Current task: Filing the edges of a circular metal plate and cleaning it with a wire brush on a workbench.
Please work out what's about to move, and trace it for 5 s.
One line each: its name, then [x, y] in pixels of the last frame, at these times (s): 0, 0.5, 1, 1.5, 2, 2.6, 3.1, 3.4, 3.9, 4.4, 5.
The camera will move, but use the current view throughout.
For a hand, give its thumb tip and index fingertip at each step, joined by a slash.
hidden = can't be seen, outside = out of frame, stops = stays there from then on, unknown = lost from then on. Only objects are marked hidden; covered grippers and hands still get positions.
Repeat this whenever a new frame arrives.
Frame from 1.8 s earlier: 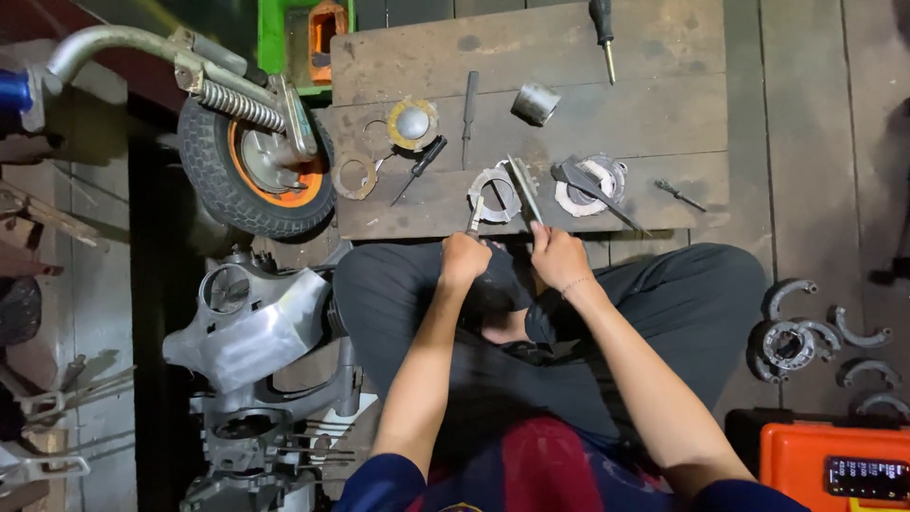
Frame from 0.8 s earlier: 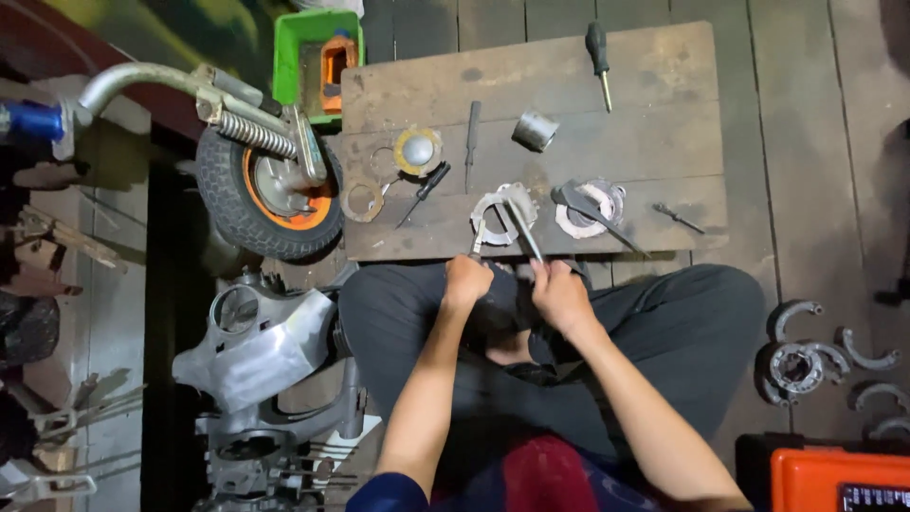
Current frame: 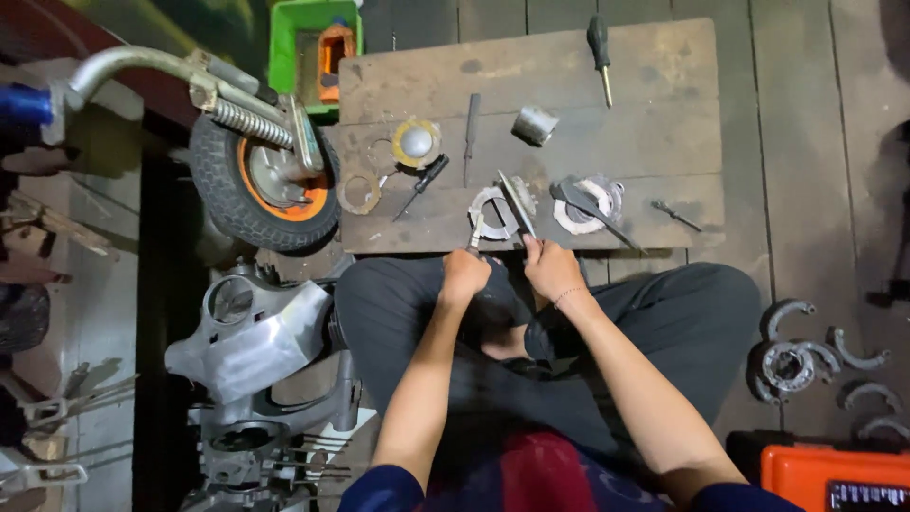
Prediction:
wire brush with red handle: [519, 212] [524, 215] [529, 216] [528, 230] [532, 234] [531, 238] [530, 231] [529, 226] [532, 231] [531, 234] [536, 244]
right hand: [526, 238]/[534, 255] [531, 241]/[540, 257] [533, 240]/[542, 258] [537, 257]/[547, 272] [537, 260]/[547, 272] [536, 266]/[549, 281] [536, 260]/[546, 270] [536, 252]/[545, 267] [537, 256]/[547, 274] [539, 258]/[546, 270] [541, 268]/[553, 277]

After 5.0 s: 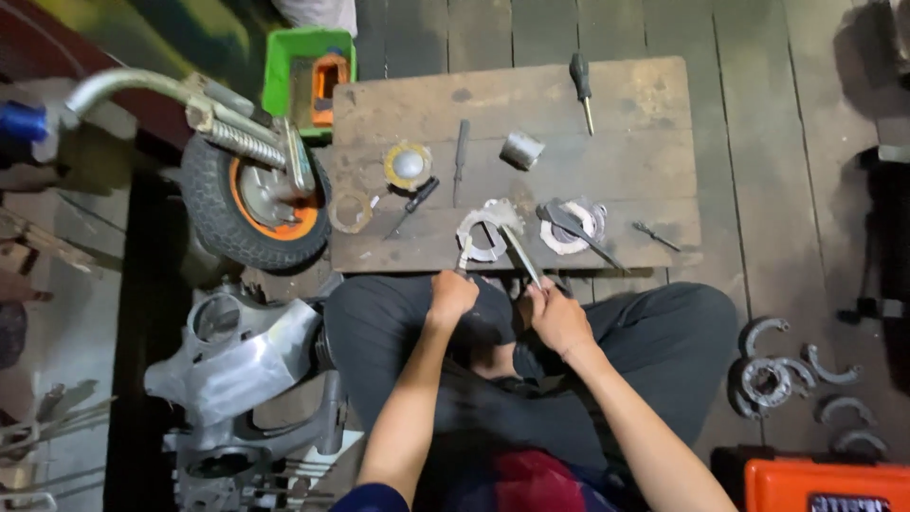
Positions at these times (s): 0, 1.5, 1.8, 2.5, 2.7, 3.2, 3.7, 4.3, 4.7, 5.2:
wire brush with red handle: [525, 263] [526, 265] [515, 241] [519, 269] [513, 243] [515, 254] [516, 259] [547, 260] [578, 254] [548, 256]
left hand: [472, 277]/[458, 284] [470, 279]/[457, 284] [469, 279]/[458, 283] [470, 279]/[456, 284] [469, 279]/[455, 283] [469, 279]/[457, 285] [470, 278]/[458, 284] [468, 277]/[456, 285] [480, 261]/[466, 262] [481, 268]/[466, 275]
right hand: [530, 286]/[541, 295] [533, 291]/[543, 305] [521, 263]/[532, 279] [525, 295]/[535, 310] [522, 267]/[530, 284] [520, 277]/[533, 291] [523, 283]/[536, 293] [558, 285]/[552, 317] [589, 279]/[575, 317] [559, 284]/[553, 315]

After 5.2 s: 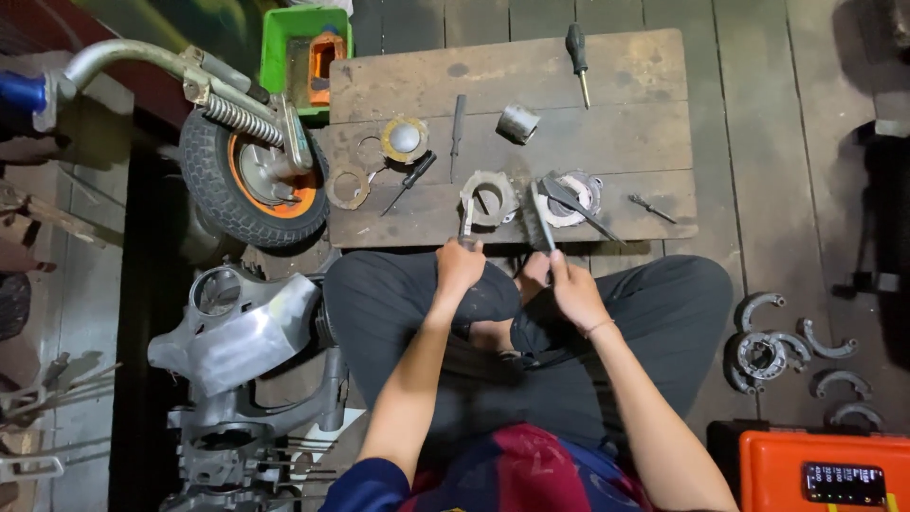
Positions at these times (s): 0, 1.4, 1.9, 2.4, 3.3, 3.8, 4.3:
wire brush with red handle: [543, 226] [515, 206] [516, 218] [518, 232] [516, 236] [528, 224] [512, 215]
left hand: [477, 240]/[462, 249] [473, 252]/[466, 261] [470, 254]/[463, 262] [469, 252]/[463, 260] [459, 246]/[454, 250] stops
right hand: [553, 254]/[548, 286] [523, 229]/[530, 249] [523, 235]/[529, 257] [528, 254]/[533, 277] [526, 265]/[534, 283] [539, 250]/[542, 275] [523, 233]/[530, 256]

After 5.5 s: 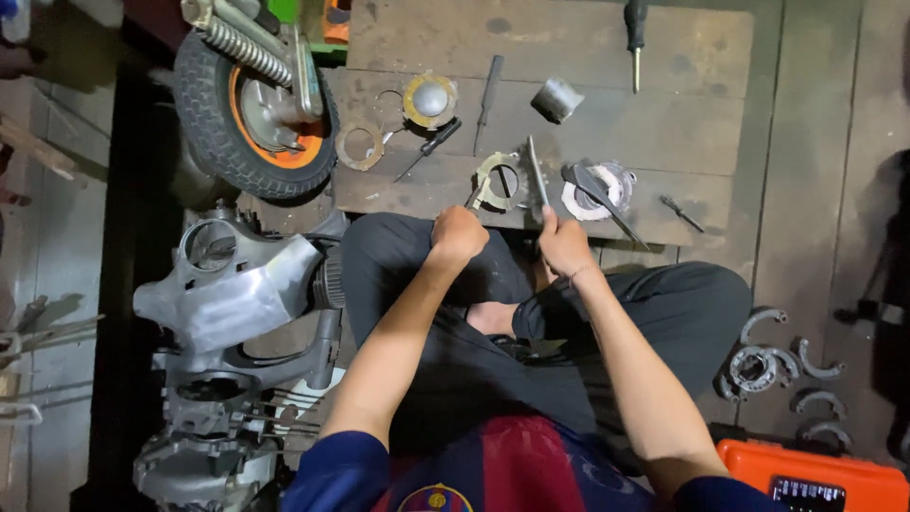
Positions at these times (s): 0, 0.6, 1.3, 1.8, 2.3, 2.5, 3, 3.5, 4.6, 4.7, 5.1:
wire brush with red handle: [540, 182] [538, 212] [538, 197] [538, 213] [541, 211] [540, 187] [541, 208] [540, 218] [537, 208] [532, 186] [538, 210]
right hand: [549, 208]/[544, 240] [544, 241]/[546, 251] [545, 225]/[540, 247] [545, 240]/[552, 251] [544, 237]/[548, 251] [543, 214]/[539, 236] [546, 238]/[541, 258] [546, 246]/[548, 257] [542, 234]/[549, 250] [537, 217]/[539, 237] [543, 238]/[545, 255]

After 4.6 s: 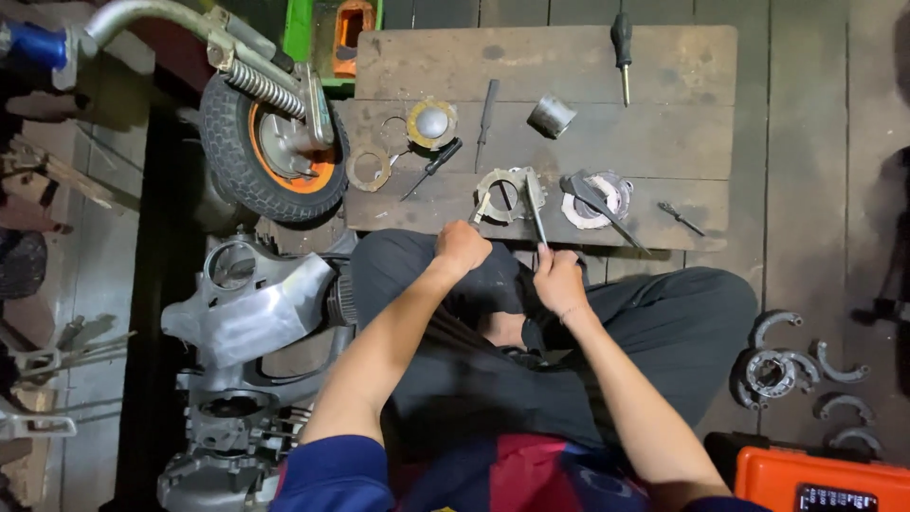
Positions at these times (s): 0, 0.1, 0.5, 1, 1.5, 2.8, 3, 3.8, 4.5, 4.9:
wire brush with red handle: [537, 219] [532, 199] [539, 221] [540, 232] [536, 228] [534, 195] [535, 230] [537, 202] [534, 233] [537, 216]
right hand: [544, 243]/[552, 259] [538, 227]/[542, 247] [545, 247]/[548, 264] [545, 258]/[547, 278] [543, 252]/[550, 264] [537, 220]/[537, 239] [538, 254]/[545, 271] [541, 229]/[542, 248] [539, 255]/[550, 268] [541, 239]/[541, 260]

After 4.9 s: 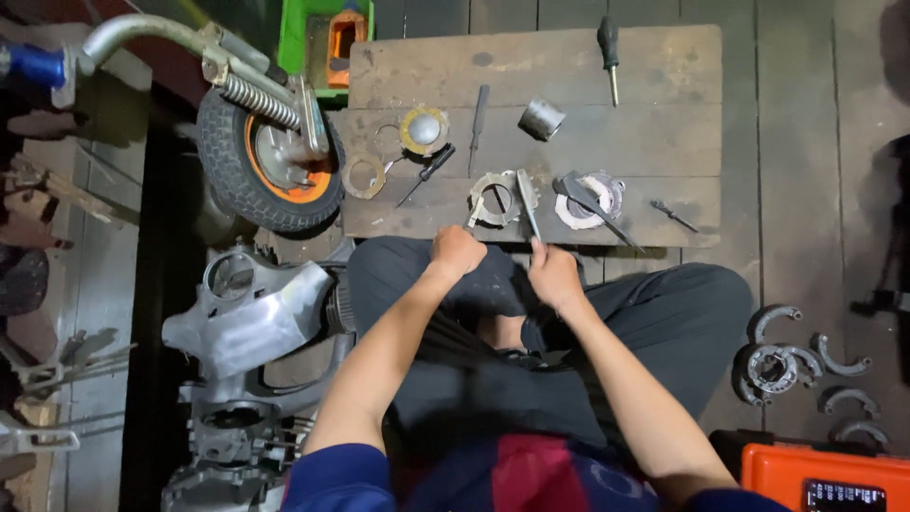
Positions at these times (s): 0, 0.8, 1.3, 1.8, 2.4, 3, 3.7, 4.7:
wire brush with red handle: [532, 216] [530, 205] [528, 200] [529, 208] [529, 208] [590, 239] [600, 203] [655, 183]
metal locking pliers: [471, 222] [470, 225] [470, 222] [471, 223] [470, 224] [466, 234] [476, 250] [469, 254]
circular metal ring plate: [502, 199] [500, 201] [499, 198] [501, 199] [501, 200] [503, 202] [508, 207] [545, 186]
left hand: [468, 249]/[464, 254] [469, 248]/[466, 252] [469, 247]/[465, 249] [470, 245]/[465, 248] [469, 247]/[465, 250] [472, 240]/[455, 234] [493, 253]/[489, 266] [481, 253]/[485, 266]
right hand: [536, 239]/[537, 260] [536, 231]/[540, 250] [534, 225]/[538, 244] [535, 232]/[539, 251] [533, 232]/[537, 249] [590, 273]/[575, 284] [542, 241]/[562, 248] [566, 211]/[597, 220]

